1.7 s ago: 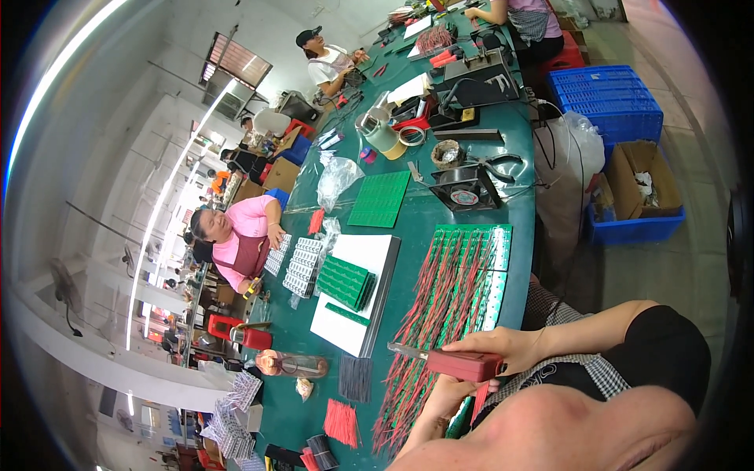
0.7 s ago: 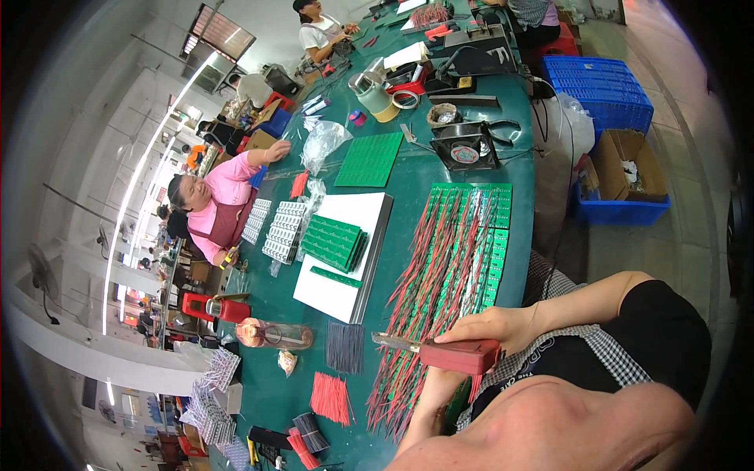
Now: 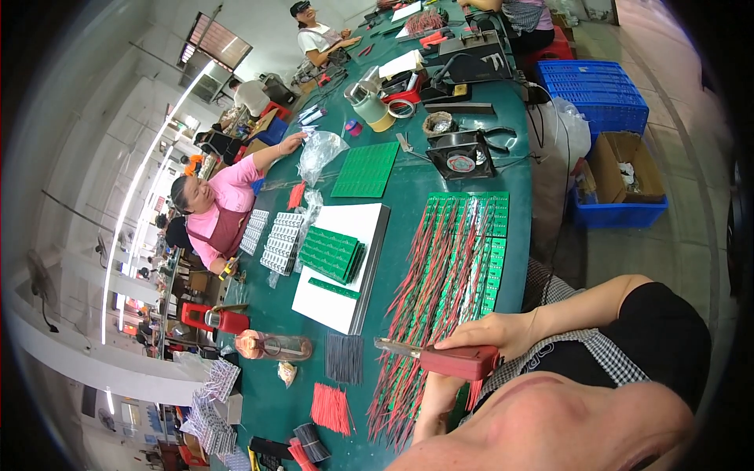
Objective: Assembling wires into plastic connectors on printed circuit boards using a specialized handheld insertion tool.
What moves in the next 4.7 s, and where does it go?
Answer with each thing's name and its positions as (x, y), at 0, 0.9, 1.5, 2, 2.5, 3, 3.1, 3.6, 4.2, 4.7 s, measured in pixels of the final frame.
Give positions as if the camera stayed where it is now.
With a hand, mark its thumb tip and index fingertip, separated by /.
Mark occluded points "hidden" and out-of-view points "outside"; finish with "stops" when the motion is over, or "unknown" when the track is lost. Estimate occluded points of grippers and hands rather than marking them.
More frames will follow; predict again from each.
red soldering gun: (456, 361) (455, 307) (487, 232) stops
small bundle of red wires: (474, 393) (465, 367) (461, 356) (478, 342) stops
left hand: (470, 360)/(473, 350) (464, 363)/(468, 356) (456, 353)/(459, 352) (476, 333)/(478, 334) (476, 336)/(478, 340) (477, 335)/(478, 341) (477, 335)/(478, 341) (476, 336)/(479, 338) stops
right hand: (480, 376)/(439, 346) (466, 343)/(440, 307) (496, 250)/(473, 248) stops

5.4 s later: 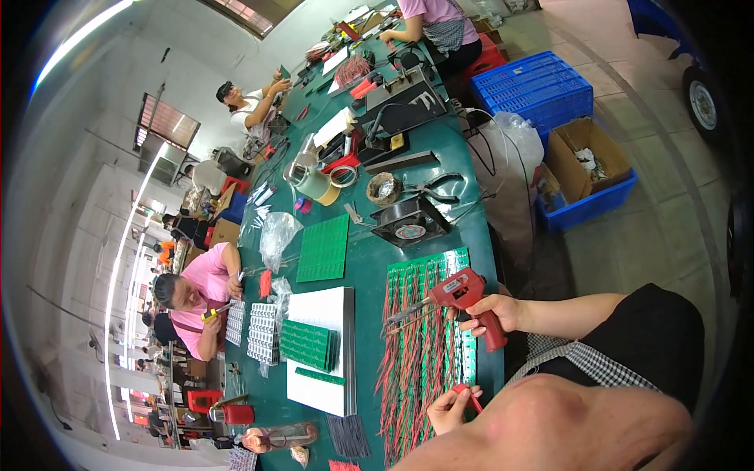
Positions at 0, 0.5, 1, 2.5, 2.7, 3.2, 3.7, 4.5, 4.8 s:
red soldering gun: (458, 292) (459, 291) (459, 291) (460, 289) (460, 289) (458, 289) (456, 292) (461, 387) (461, 387)
small bundle of red wires: (470, 396) (471, 398) (470, 398) (467, 395) (469, 394) (468, 395) (475, 393) (489, 413) (491, 412)
left hand: (468, 397)/(471, 396) (465, 392)/(468, 389) (465, 390)/(467, 385) (462, 388)/(466, 383) (463, 388)/(467, 383) (463, 388)/(467, 383) (471, 385)/(474, 379) (489, 392)/(493, 387) (491, 392)/(494, 385)

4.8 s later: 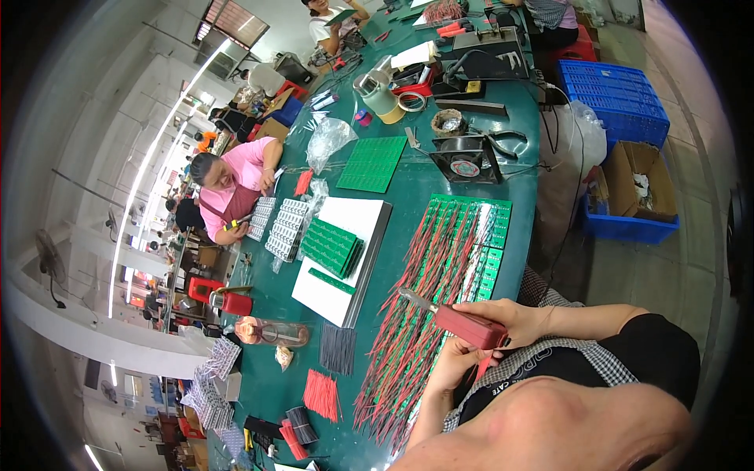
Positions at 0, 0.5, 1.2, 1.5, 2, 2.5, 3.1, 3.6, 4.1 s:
red soldering gun: (469, 327) (467, 327) (469, 322) (469, 323) (473, 319) (479, 319) (526, 76) (507, 90) (506, 111)
small bundle of red wires: (483, 367) (482, 366) (481, 363) (481, 363) (483, 362) (483, 363) (391, 348) (385, 351) (387, 363)
left hand: (490, 347)/(496, 341) (490, 348)/(496, 341) (486, 345)/(493, 336) (486, 345)/(492, 337) (489, 345)/(495, 338) (494, 337)/(501, 335) (382, 339)/(387, 338) (370, 338)/(374, 336) (367, 340)/(375, 340)
right hand: (489, 359)/(455, 306) (489, 360)/(455, 306) (486, 356)/(457, 295) (486, 353)/(458, 296) (489, 351)/(462, 294) (492, 348)/(466, 293) (540, 79)/(534, 83) (505, 85)/(502, 89) (455, 102)/(461, 94)

